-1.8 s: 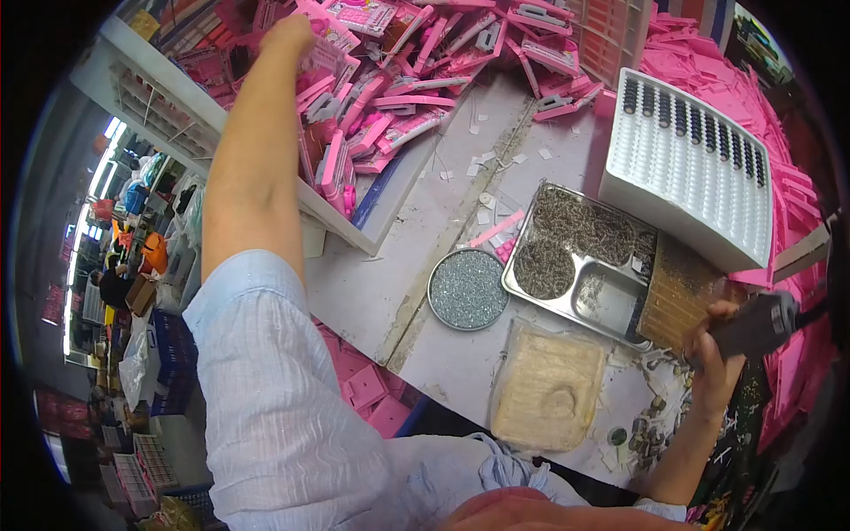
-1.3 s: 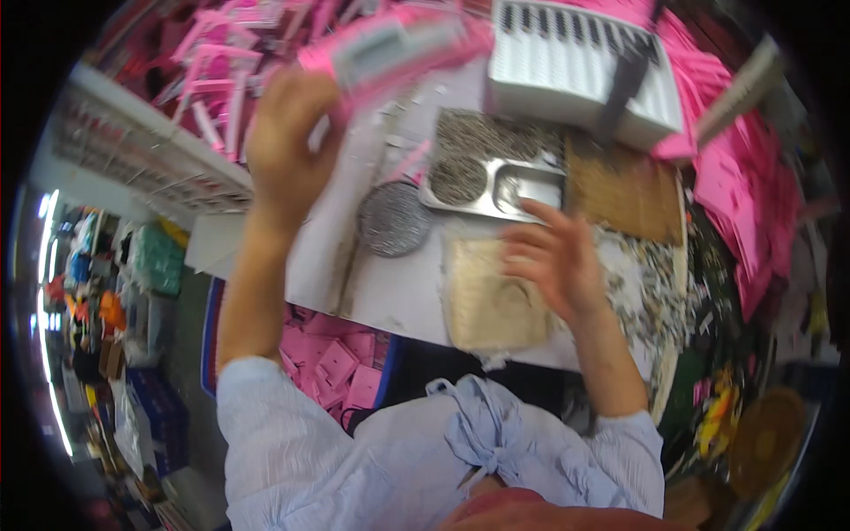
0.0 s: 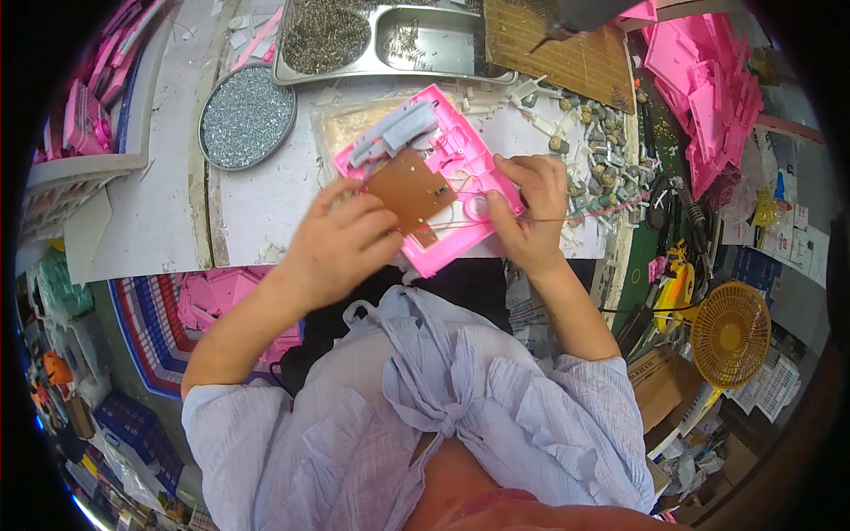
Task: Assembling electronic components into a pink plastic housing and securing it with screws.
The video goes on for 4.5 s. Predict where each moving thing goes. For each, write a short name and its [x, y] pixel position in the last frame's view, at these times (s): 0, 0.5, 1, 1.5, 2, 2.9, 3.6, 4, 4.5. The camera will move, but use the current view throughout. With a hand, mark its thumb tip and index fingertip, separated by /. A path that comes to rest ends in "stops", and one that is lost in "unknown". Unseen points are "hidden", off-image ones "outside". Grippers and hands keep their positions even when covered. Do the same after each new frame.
pink plastic housing with circuit board: [428, 179] [404, 173] [406, 174] [408, 175] [414, 178] [402, 171] [413, 173] [403, 175] [406, 188]
left hand: [379, 252]/[392, 236] [391, 264]/[396, 241] [409, 211]/[406, 181] [413, 198]/[414, 177] [411, 195]/[412, 177] [429, 279]/[450, 239] [379, 299]/[372, 294] [373, 268]/[368, 253] [360, 268]/[360, 255]
right hand: [487, 195]/[501, 162] [470, 187]/[476, 165] [434, 175]/[437, 161] [430, 163]/[422, 148] [463, 166]/[427, 154] [462, 332]/[442, 305] [387, 270]/[381, 247] [413, 260]/[410, 236] outside

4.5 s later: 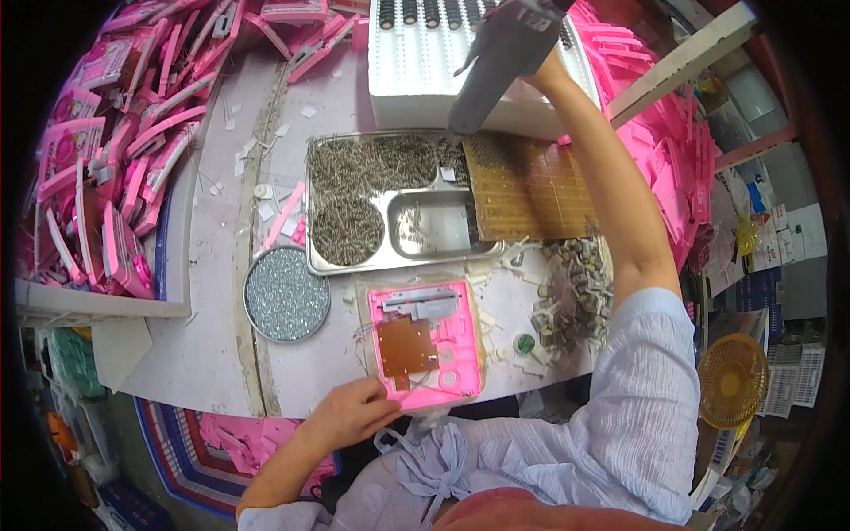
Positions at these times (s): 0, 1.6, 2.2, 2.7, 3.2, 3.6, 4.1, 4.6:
white plastic plunger: hidden hidden hidden hidden [519, 297] [530, 294] [479, 380] [477, 392]
left hand: [395, 417]/[394, 408] [381, 409]/[381, 398] [365, 211]/[365, 202] [402, 208]/[400, 192] [403, 231]/[403, 219] [457, 229]/[442, 221] [427, 373]/[431, 349] [452, 391]/[447, 379]
right hand: [494, 36]/[494, 28] [529, 286]/[535, 277] [497, 325]/[507, 307] [523, 339]/[529, 320] [510, 306]/[514, 283] [522, 303]/[527, 282] [488, 387]/[489, 371] [490, 400]/[491, 387]

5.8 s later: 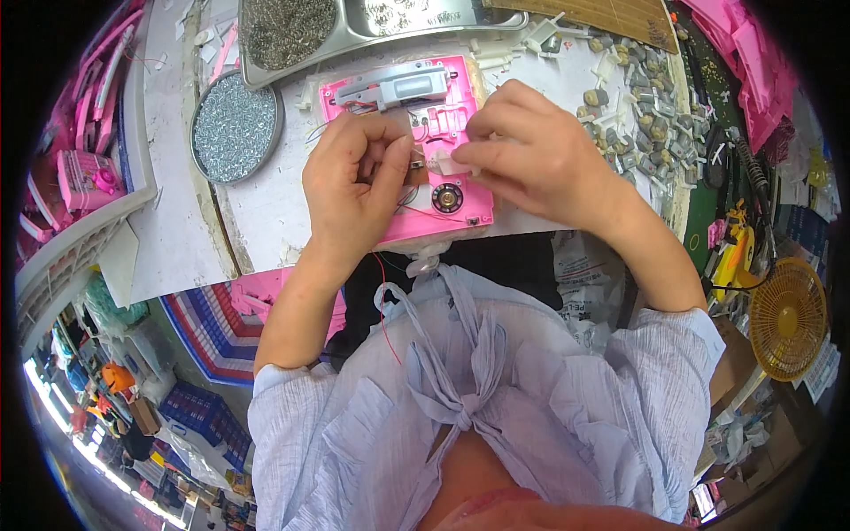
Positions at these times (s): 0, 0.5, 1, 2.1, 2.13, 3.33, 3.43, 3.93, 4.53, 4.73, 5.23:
small gray metal motor: hidden hidden [582, 85] [624, 145] [624, 147] [585, 157] [584, 155] [582, 160] [571, 154] [575, 155] [457, 191]
left hand: [403, 142]/[398, 134] [441, 186]/[442, 161] [452, 149]/[453, 127] outside outside outside outside outside [570, 83]/[580, 72] [460, 186]/[465, 172] [434, 227]/[435, 198]
right hand: [479, 175]/[472, 162] [490, 171]/[485, 141] [586, 85]/[588, 68] [625, 176]/[628, 119] [625, 177]/[629, 121] [596, 175]/[591, 141] [594, 174]/[587, 141] [590, 175]/[586, 138] [581, 167]/[572, 137] [584, 169]/[576, 135] [470, 216]/[450, 157]

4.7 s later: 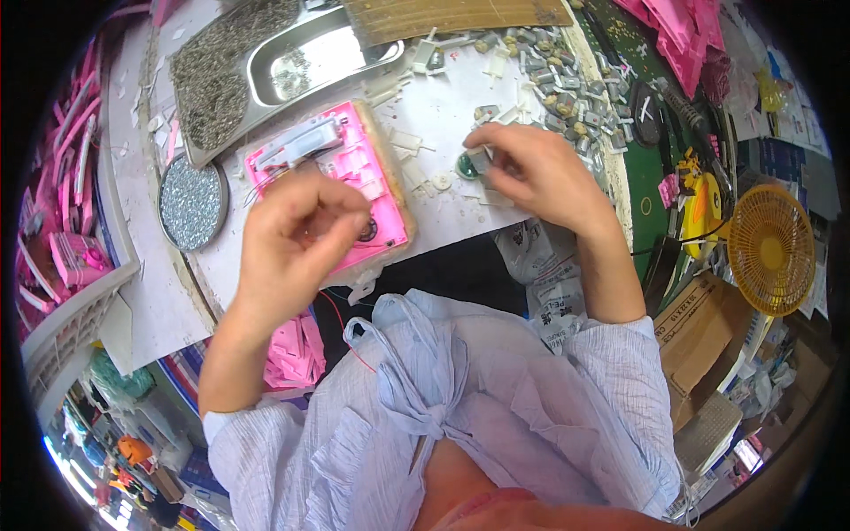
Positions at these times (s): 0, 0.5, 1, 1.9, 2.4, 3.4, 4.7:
small gray metal motor: [479, 158] [366, 219] [376, 221] [386, 227] [376, 160] hidden [365, 159]
left hand: [359, 217]/[362, 203] [355, 257]/[349, 231] [364, 253]/[346, 222] [353, 243]/[348, 233] [340, 224]/[322, 182] [299, 222]/[288, 219] [311, 169]/[311, 161]
right hand: [493, 169]/[475, 139] [373, 240]/[350, 194] [381, 243]/[361, 196] [401, 242]/[370, 218] [384, 169]/[373, 144] [317, 173]/[300, 170] [627, 129]/[630, 113]

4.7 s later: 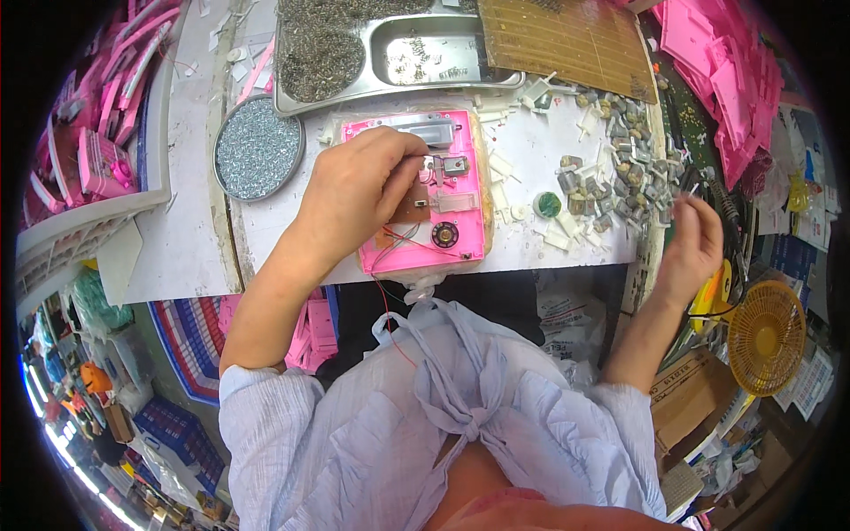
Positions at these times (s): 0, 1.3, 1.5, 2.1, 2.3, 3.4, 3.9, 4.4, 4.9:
black soldering iron: hidden [559, 196] [547, 197] [544, 218] [554, 222] [544, 219] [537, 218] [546, 219] [554, 221]
left hand: [415, 160]/[418, 151] [445, 167]/[443, 157] [445, 168]/[443, 157] [446, 167]/[444, 156] [444, 167]/[442, 157] [445, 185]/[445, 171] stops
right hand: [679, 209]/[684, 196] [539, 226]/[555, 203] [526, 229]/[544, 208] [517, 246]/[538, 229] [527, 249]/[550, 232] [518, 249]/[540, 228] [514, 247]/[535, 227] [521, 247]/[543, 227] [528, 246]/[550, 228]

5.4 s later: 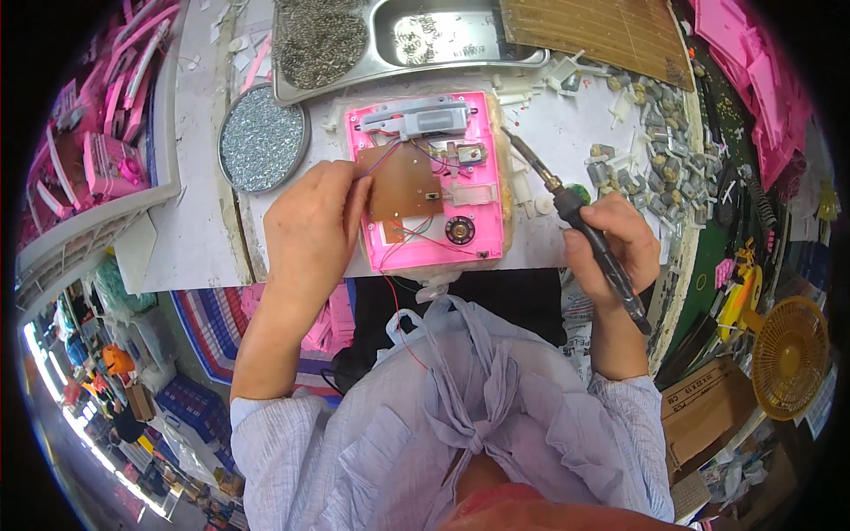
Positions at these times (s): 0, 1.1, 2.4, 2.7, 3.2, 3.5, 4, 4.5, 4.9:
black soldering iron: [574, 212] [489, 93] [510, 197] [523, 201] [527, 188] [515, 182] [505, 177] [509, 178] [546, 198]
left hand: [364, 184]/[352, 174] [411, 147]/[401, 145] [414, 150]/[403, 151] [410, 147]/[397, 145] [411, 145]/[397, 145] [417, 150]/[404, 150] stops
right hand: [560, 228]/[588, 207] [472, 143]/[481, 95] [502, 208]/[504, 192] [513, 213]/[520, 195] [521, 206]/[532, 183] [514, 196]/[517, 176] [506, 190]/[507, 173] [510, 191]/[511, 174] [542, 213]/[553, 191]

